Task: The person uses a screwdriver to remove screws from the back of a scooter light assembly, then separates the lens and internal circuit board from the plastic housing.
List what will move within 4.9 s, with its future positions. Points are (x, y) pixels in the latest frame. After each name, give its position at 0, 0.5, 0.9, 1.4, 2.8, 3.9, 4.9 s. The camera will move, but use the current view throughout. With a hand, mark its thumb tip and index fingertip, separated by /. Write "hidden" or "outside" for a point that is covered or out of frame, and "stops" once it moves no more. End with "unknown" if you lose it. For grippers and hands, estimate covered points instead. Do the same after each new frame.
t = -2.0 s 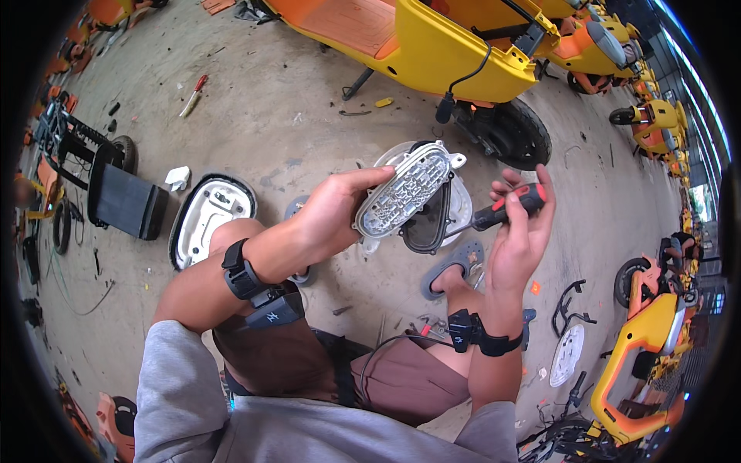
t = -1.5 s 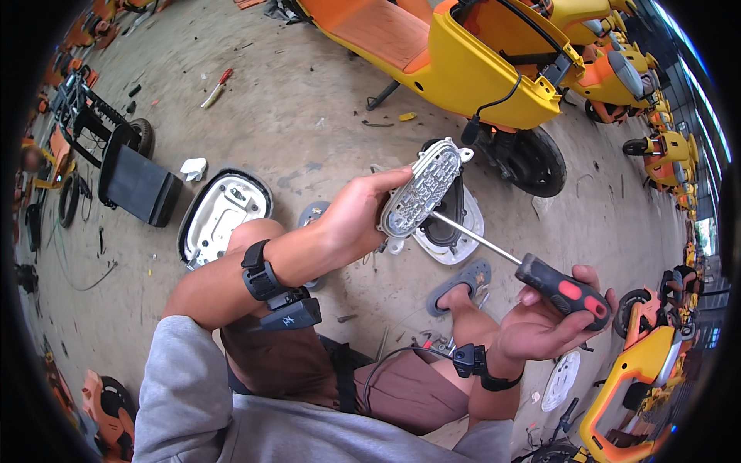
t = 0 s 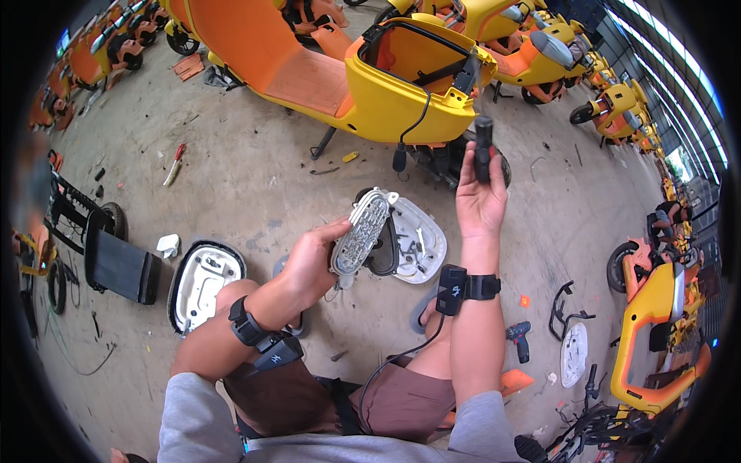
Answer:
oval scooter light assembly: (361, 233) (361, 232) (347, 233) (352, 234) (351, 234) (349, 218) (343, 218)
black and red handled screwdriver: (483, 137) (431, 149) (432, 155) (445, 154) (431, 164) (460, 236) (422, 228)
left hand: (348, 222)/(370, 215) (346, 221)/(368, 218) (331, 221)/(352, 217) (336, 224)/(357, 220) (334, 221)/(356, 220) (326, 208)/(353, 196) (322, 209)/(349, 198)
right hand: (497, 159)/(489, 146) (453, 169)/(444, 166) (460, 180)/(446, 175) (466, 181)/(451, 174) (447, 193)/(427, 181) (508, 274)/(524, 243) (474, 242)/(471, 240)

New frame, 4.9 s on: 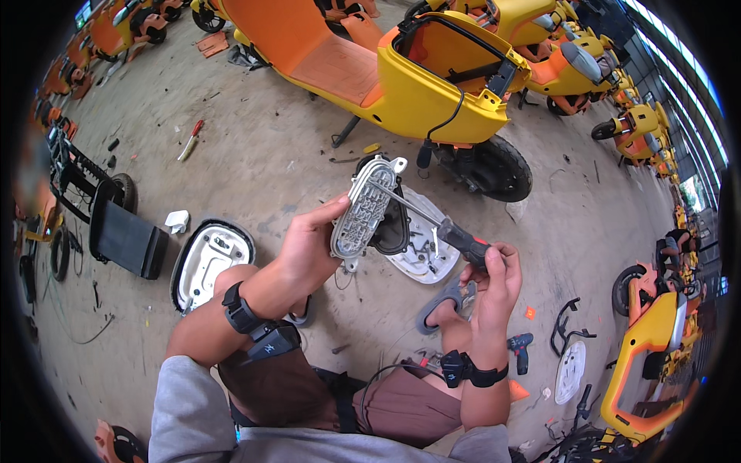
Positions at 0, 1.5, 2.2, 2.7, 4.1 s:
black and red handled screwdriver: (445, 229) (470, 142) (463, 235) (454, 247) (451, 247)
left hand: (344, 198)/(372, 190) (352, 194)/(376, 190) (336, 197)/(363, 184) (344, 200)/(366, 190) (360, 214)/(365, 203)
right hand: (496, 250)/(492, 246) (468, 171)/(465, 172) (508, 267)/(491, 245) (497, 281)/(491, 252) (499, 274)/(496, 246)

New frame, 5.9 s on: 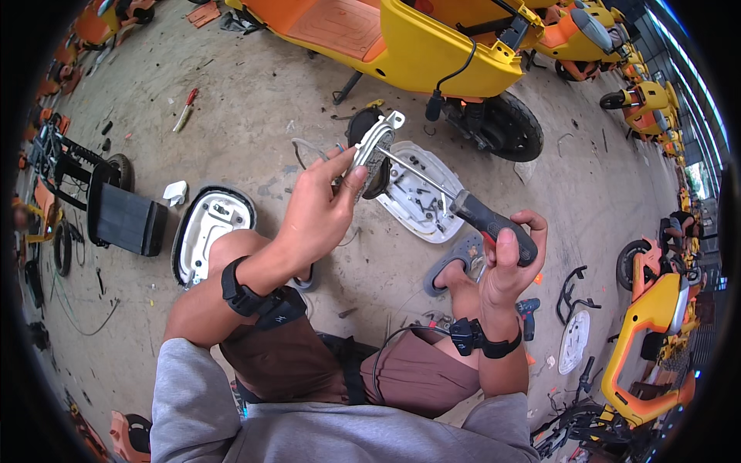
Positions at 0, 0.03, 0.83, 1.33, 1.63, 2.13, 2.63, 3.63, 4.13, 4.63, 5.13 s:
right hand: (505, 230)/(518, 213) (505, 231)/(518, 213) (495, 244)/(503, 217) (500, 239)/(515, 212) (507, 229)/(512, 211) (494, 235)/(510, 213) (514, 229)/(521, 206) (512, 224)/(524, 199) stops

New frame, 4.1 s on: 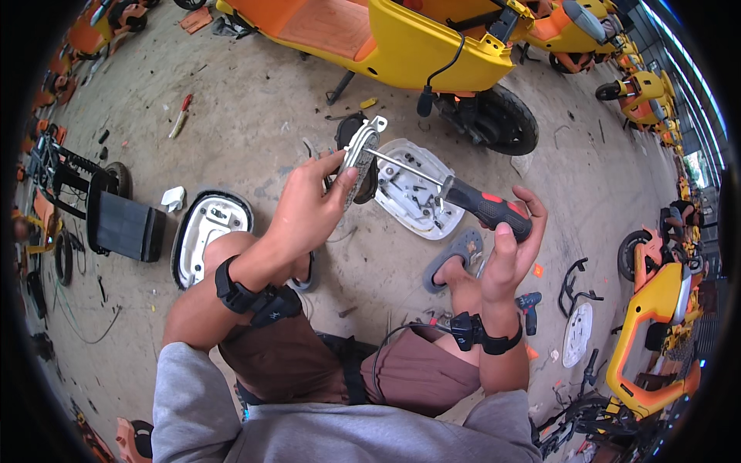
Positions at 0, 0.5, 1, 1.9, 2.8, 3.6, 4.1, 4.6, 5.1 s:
oval scooter light assembly: (360, 163) (356, 162) (356, 164) (357, 166) (359, 168) (361, 183) (369, 188) stops
black and red handled screwdriver: (453, 190) (448, 186) (448, 191) (447, 191) (456, 191) (460, 192) (470, 195) stops
left hand: (352, 173)/(349, 162) (350, 172)/(347, 164) (351, 173)/(347, 161) (352, 174)/(349, 164) (356, 175)/(356, 168) (358, 171)/(359, 177) (358, 173)/(369, 173) (359, 178)/(367, 177) (362, 182)/(367, 185)
right hand: (506, 219)/(518, 187) (506, 210)/(510, 182) (506, 215)/(514, 187) (497, 221)/(516, 189) (507, 219)/(519, 185) (523, 218)/(536, 183) (536, 214)/(544, 184) (528, 211)/(539, 181) (527, 210)/(547, 181)

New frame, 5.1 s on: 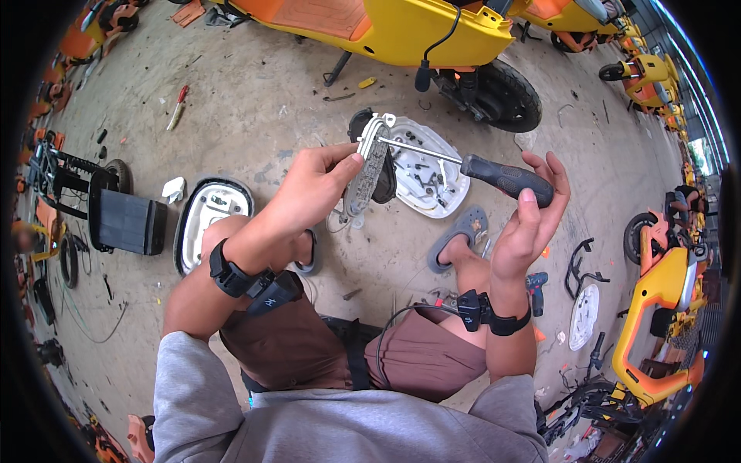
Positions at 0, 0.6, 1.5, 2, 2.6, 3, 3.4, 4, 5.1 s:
oval scooter light assembly: (368, 167) (372, 165) (366, 161) (346, 126) (347, 122) (356, 121) (362, 126) stops
black and red handled screwdriver: (471, 166) (476, 166) (484, 169) (460, 164) (422, 238) (419, 238) (419, 237) (419, 232) (502, 139)
left hand: (359, 158)/(366, 162) (361, 155)/(368, 157) (359, 151)/(364, 150) (335, 117)/(343, 118) (336, 111)/(345, 108) (344, 114)/(353, 110) (350, 114)/(357, 110) (349, 116)/(356, 111) (345, 120)/(361, 116)
right hand: (532, 184)/(553, 155) (531, 188)/(551, 159) (540, 194)/(560, 165) (494, 160)/(501, 149) (445, 242)/(435, 246) (436, 245)/(434, 247) (432, 240)/(438, 240) (428, 237)/(435, 236) (552, 147)/(548, 140)

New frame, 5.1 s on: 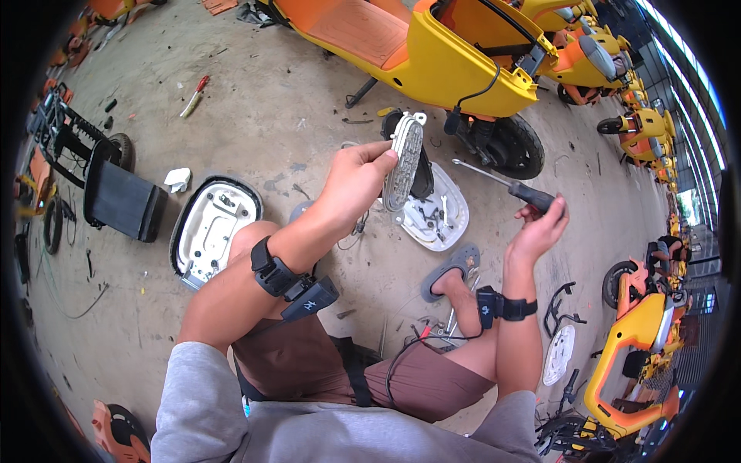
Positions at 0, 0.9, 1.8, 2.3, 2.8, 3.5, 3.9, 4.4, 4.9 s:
oval scooter light assembly: (404, 162) (403, 187) (395, 181) (400, 175) (404, 181) (406, 184) (401, 183) stops
black and red handled screwdriver: (515, 189) (558, 119) (506, 125) (506, 209) (489, 223) (483, 222) (477, 221) (473, 227) (472, 230)
left hand: (396, 152)/(405, 150) (394, 172)/(407, 172) (387, 166)/(402, 167) (390, 159)/(403, 163) (399, 165)/(409, 170) (402, 168)/(410, 172) (397, 168)/(402, 172) stops
right hand: (558, 201)/(554, 194) (552, 158)/(543, 136) (515, 154)/(505, 153) (572, 222)/(553, 199) (562, 237)/(543, 212) (550, 233)/(544, 204) (535, 239)/(558, 199) (514, 243)/(542, 209) (507, 238)/(535, 216)

